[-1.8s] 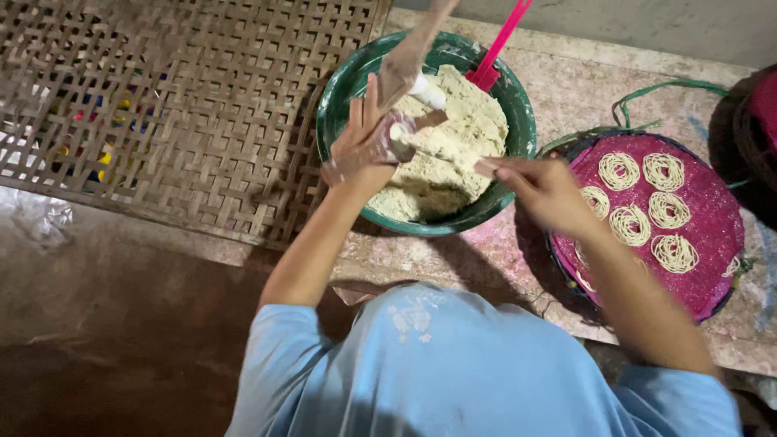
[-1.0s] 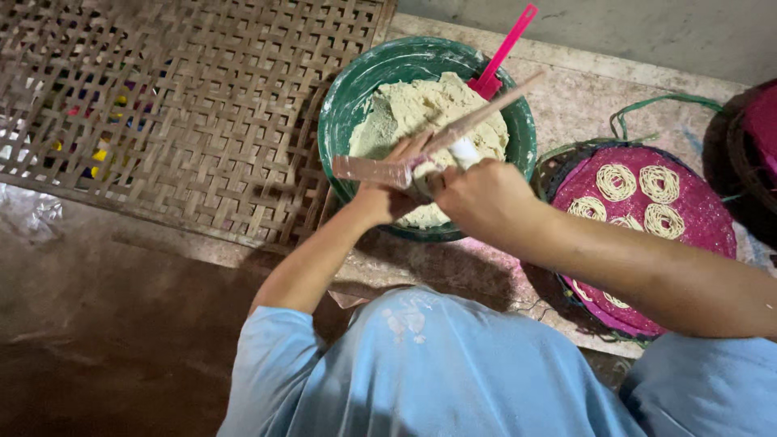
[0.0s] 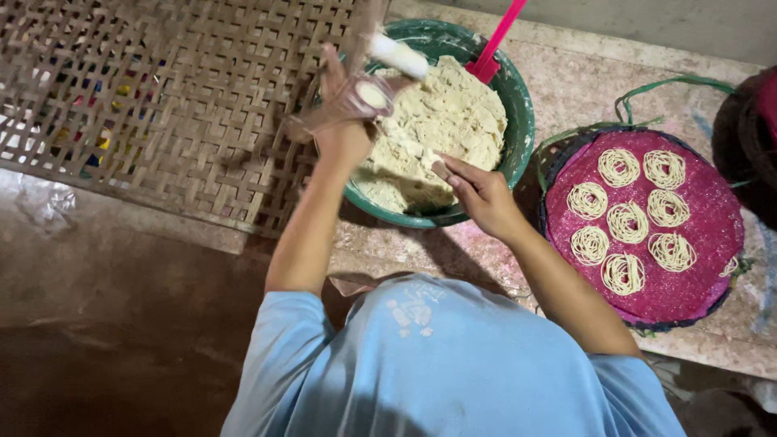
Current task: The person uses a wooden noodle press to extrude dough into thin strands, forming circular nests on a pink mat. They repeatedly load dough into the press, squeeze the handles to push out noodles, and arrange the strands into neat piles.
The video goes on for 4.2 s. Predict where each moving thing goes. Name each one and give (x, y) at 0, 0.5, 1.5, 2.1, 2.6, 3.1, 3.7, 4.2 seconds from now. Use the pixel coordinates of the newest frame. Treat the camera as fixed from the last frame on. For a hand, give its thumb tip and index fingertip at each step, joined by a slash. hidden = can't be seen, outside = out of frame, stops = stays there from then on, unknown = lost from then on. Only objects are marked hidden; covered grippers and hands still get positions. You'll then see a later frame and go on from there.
wooden noodle press: (362, 75) (601, 198) outside outside outside (769, 264) outside outside
round tray with pink mat and noodle nests: (641, 225) (641, 225) (635, 219) (627, 208) (646, 211) stops
left hand: (375, 106)/(363, 62) (507, 243)/(529, 225) (638, 244)/(634, 194) (596, 138)/(592, 139) (757, 169)/outside (716, 171)/(733, 177) (725, 172)/(743, 185) (684, 211)/(681, 232)
right hand: (454, 178)/(447, 159) (711, 180)/(675, 101) outside/(766, 302) outside outside/(748, 328) outside/(753, 343) outside outside

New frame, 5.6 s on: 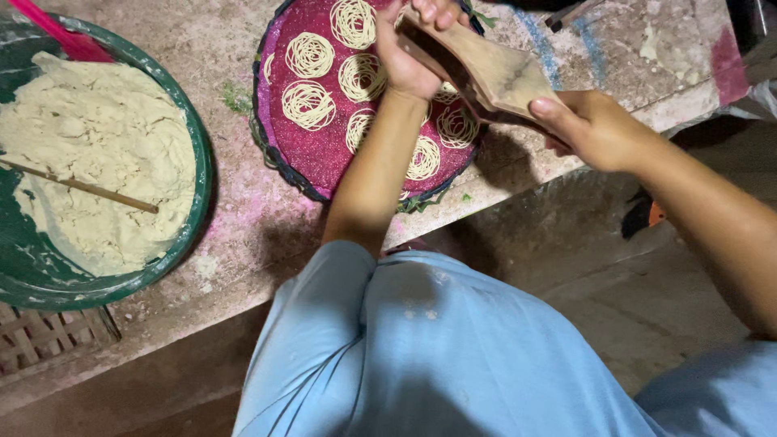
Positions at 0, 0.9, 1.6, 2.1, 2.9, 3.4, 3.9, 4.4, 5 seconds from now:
wooden noodle press: (495, 80) (527, 62) (569, 113) (543, 107) stops
left hand: outside/(415, 16) (446, 51)/(452, 54) (302, 196)/(273, 178) (311, 194)/(298, 177) (284, 206)/(273, 191) (262, 212)/(250, 194) (208, 243)/(200, 228) (243, 229)/(219, 214) (235, 216)/(228, 201)
right hand: (538, 104)/(548, 141) (564, 96)/(557, 123) (558, 153)/(598, 149) outside outside unknown

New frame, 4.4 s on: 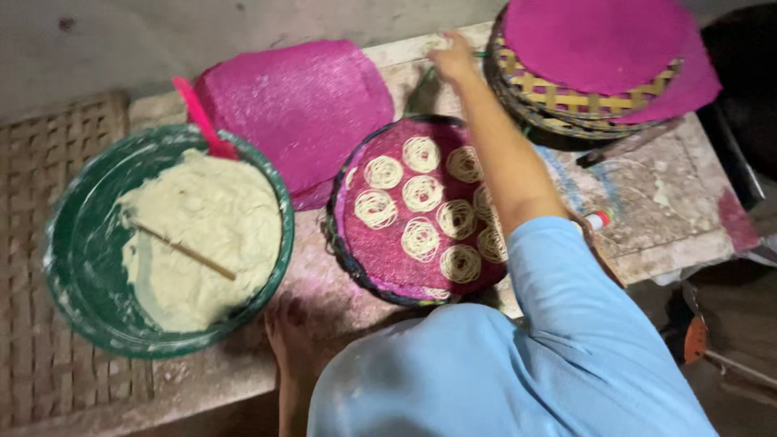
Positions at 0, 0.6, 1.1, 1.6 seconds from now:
pink mesh mat: (592, 42) (591, 17) (257, 90) (250, 85)
left hand: (304, 303)/(288, 287) (299, 291)/(296, 276) (286, 300)/(281, 285) (320, 285)/(309, 269)
right hand: (411, 39)/(435, 5) (571, 18)/(570, 9) (260, 31)/(263, 37) (648, 78)/(703, 95)

